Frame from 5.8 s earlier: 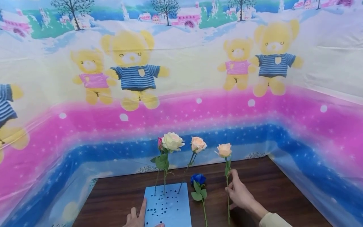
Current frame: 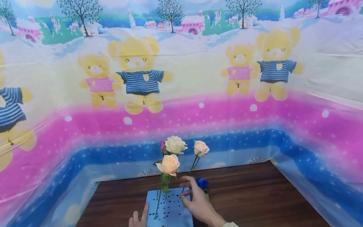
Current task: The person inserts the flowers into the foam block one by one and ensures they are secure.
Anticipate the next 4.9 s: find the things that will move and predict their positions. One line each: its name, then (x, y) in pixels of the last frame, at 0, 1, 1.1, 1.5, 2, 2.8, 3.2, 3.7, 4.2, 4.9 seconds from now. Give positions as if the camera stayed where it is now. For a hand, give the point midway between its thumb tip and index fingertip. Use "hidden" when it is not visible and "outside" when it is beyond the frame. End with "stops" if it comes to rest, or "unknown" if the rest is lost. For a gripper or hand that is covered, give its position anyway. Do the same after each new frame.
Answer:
blue rose: (204, 188) (204, 188) (204, 188) (203, 195) (206, 189) (211, 180) (215, 171) (216, 165) (202, 166) (188, 169)
right hand: (178, 183) (203, 200) (203, 202) (203, 210) unknown

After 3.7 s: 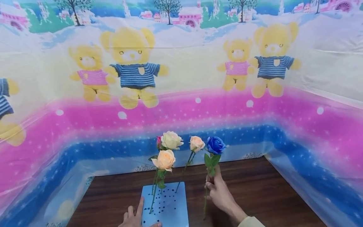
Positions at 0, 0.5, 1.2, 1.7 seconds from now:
blue rose: (212, 162) (198, 163) (184, 166) (183, 167)
right hand: (203, 168) (187, 170) (174, 175) (173, 179)

